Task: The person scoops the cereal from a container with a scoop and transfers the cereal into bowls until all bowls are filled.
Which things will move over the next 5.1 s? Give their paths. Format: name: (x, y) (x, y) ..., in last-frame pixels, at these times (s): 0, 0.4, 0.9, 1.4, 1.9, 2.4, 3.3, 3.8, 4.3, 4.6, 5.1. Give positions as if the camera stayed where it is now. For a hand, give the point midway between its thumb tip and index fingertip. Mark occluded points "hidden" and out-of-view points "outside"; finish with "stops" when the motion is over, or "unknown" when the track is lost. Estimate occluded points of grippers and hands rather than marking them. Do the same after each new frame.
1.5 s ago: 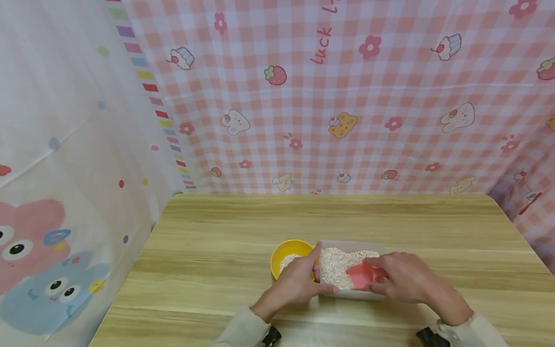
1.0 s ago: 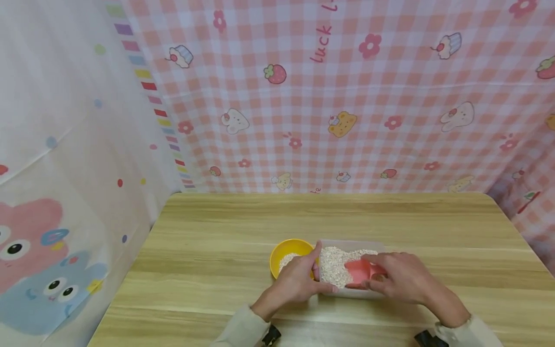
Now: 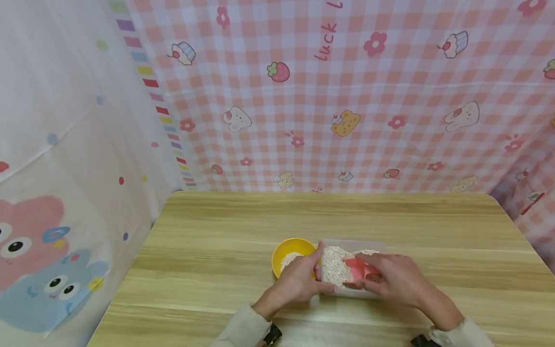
pink plastic scoop: (357, 269) (358, 269) (358, 267) (357, 263) (356, 262) (356, 262) (355, 263) (355, 262) (354, 259) (348, 253) (339, 248)
left hand: (326, 258) (327, 258) (326, 259) (327, 259) (325, 258) (293, 248) (290, 255) stops
right hand: (351, 266) (355, 266) (359, 263) (358, 261) (356, 259) (355, 259) (355, 260) (355, 260) (354, 256) (348, 250) (339, 245)

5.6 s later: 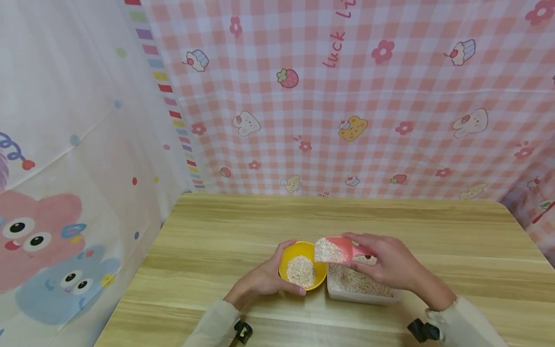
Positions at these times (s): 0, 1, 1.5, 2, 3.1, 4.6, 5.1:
pink plastic scoop: (342, 251) (332, 249) (330, 249) (329, 248) (364, 252) (378, 263) (375, 264)
right hand: (340, 247) (330, 246) (328, 247) (328, 246) (362, 251) (373, 261) (371, 261)

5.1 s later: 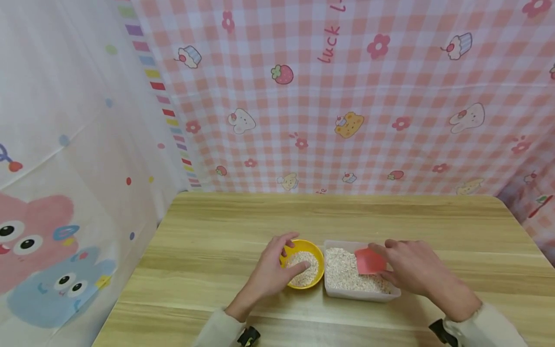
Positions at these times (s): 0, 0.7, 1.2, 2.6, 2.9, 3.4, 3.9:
pink plastic scoop: (372, 261) (369, 262) (367, 266) (361, 270) (361, 268) (359, 266) (358, 264)
left hand: (302, 246) (328, 261) stops
right hand: (368, 259) (364, 258) (361, 262) (354, 266) (358, 264) (357, 262) (357, 259)

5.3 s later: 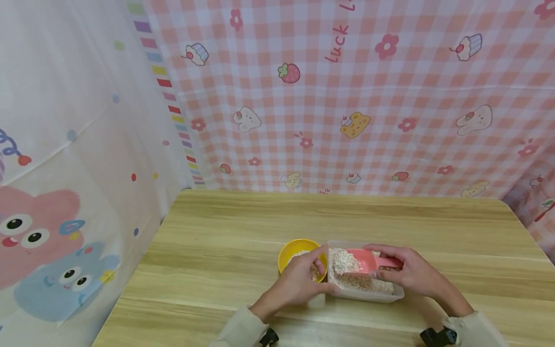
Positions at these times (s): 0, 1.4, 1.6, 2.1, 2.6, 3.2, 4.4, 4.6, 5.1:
pink plastic scoop: (362, 262) (361, 261) (361, 261) (361, 260) (361, 259) (362, 258) (355, 251) (348, 247) (338, 245)
left hand: (330, 261) (294, 254) (295, 257) stops
right hand: (362, 256) (361, 256) (362, 256) (361, 256) (362, 255) (363, 254) (356, 247) (350, 244) (338, 241)

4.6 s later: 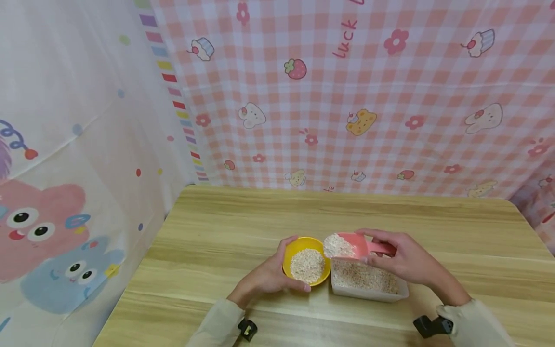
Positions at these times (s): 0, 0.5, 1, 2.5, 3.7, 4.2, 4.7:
pink plastic scoop: (353, 246) (343, 243) (337, 244) (326, 256) (328, 255) (340, 254) (363, 252)
right hand: (354, 243) (342, 240) (336, 241) (324, 252) (327, 253) (340, 252) (365, 250)

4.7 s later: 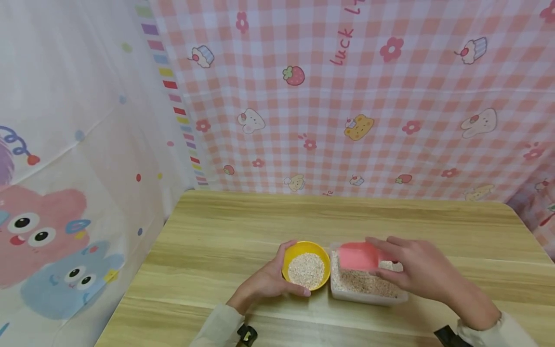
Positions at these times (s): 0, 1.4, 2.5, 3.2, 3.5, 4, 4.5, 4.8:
pink plastic scoop: (362, 255) (380, 279) (375, 280) (370, 277) (367, 275) (362, 272) stops
left hand: (300, 259) (298, 257) (328, 256) (334, 262) stops
right hand: (364, 254) (375, 276) (370, 277) (365, 274) (361, 272) (353, 270) stops

